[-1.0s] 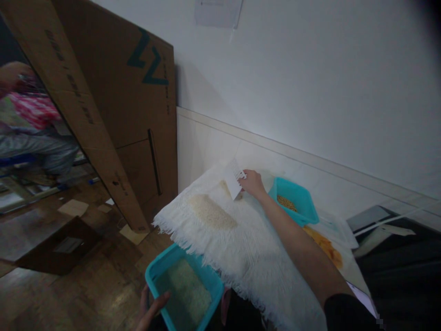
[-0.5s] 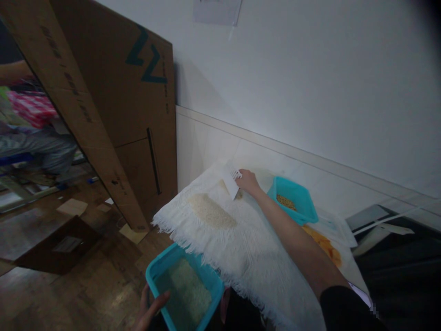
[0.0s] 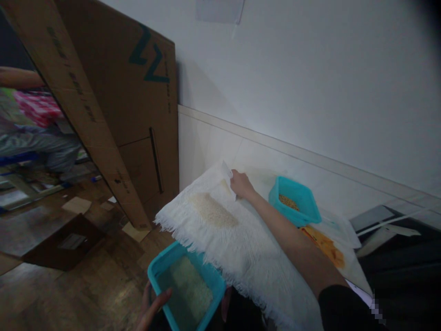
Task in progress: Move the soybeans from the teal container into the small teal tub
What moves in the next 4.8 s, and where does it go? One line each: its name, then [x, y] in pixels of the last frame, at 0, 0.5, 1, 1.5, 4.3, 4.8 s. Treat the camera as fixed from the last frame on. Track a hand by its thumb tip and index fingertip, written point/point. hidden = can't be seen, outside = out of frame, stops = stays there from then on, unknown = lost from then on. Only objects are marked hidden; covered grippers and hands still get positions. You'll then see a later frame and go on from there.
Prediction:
white plastic comb-edged scraper: [229, 179] [225, 186] [234, 181] [245, 185] [236, 179] [223, 193]
right hand: [234, 180]/[232, 175] [232, 192]/[228, 185] [239, 177]/[236, 171] [252, 183]/[251, 179] [241, 186]/[239, 180] [233, 201]/[227, 191]

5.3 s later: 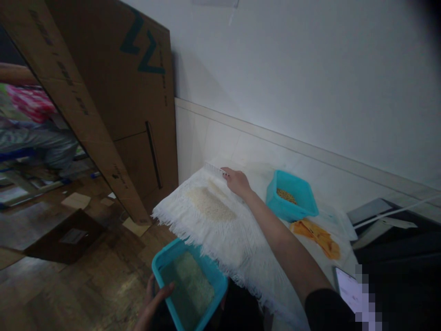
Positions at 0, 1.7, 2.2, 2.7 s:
white plastic comb-edged scraper: [218, 177] [249, 188] [262, 181] [262, 174]
right hand: [226, 176]/[222, 171] [259, 189]/[258, 187] [263, 185]/[263, 182] [261, 182]/[261, 178]

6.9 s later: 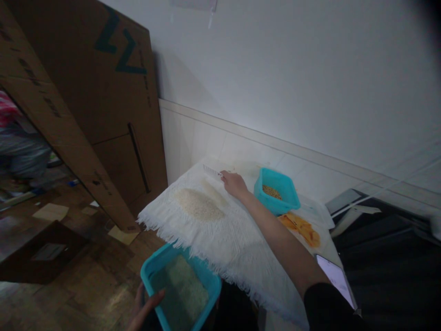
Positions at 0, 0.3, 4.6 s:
white plastic comb-edged scraper: [214, 177] [208, 187] [229, 190]
small heap of rice grains: hidden [231, 179] [230, 195]
right hand: [224, 178]/[221, 175] [219, 194]/[215, 191] [245, 193]/[240, 194]

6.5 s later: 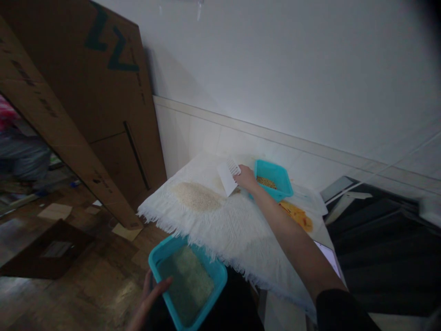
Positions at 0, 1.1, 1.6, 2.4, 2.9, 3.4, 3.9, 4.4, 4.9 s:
white plastic comb-edged scraper: [229, 177] [232, 177] [220, 171] [226, 167] [209, 177] [199, 167] [198, 185] [197, 182] [192, 187]
small heap of rice grains: [221, 185] [221, 185] [221, 185] [213, 191] [211, 191] hidden hidden hidden hidden
right hand: [235, 175]/[234, 172] [239, 176]/[237, 169] [228, 182]/[223, 173] [233, 172]/[227, 162] [220, 187]/[211, 176] [213, 169]/[207, 164] [214, 185]/[207, 183] [212, 179]/[203, 178] [206, 183]/[197, 183]

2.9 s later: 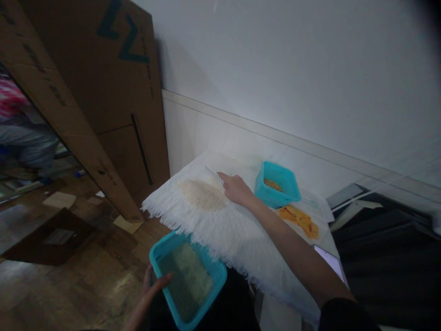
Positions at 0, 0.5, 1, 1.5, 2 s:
white plastic comb-edged scraper: [215, 176] [206, 165] [204, 183] [203, 180] [197, 184]
right hand: [226, 187]/[217, 174] [219, 167]/[213, 162] [219, 184]/[212, 181] [218, 178]/[209, 177] [212, 182]/[202, 181]

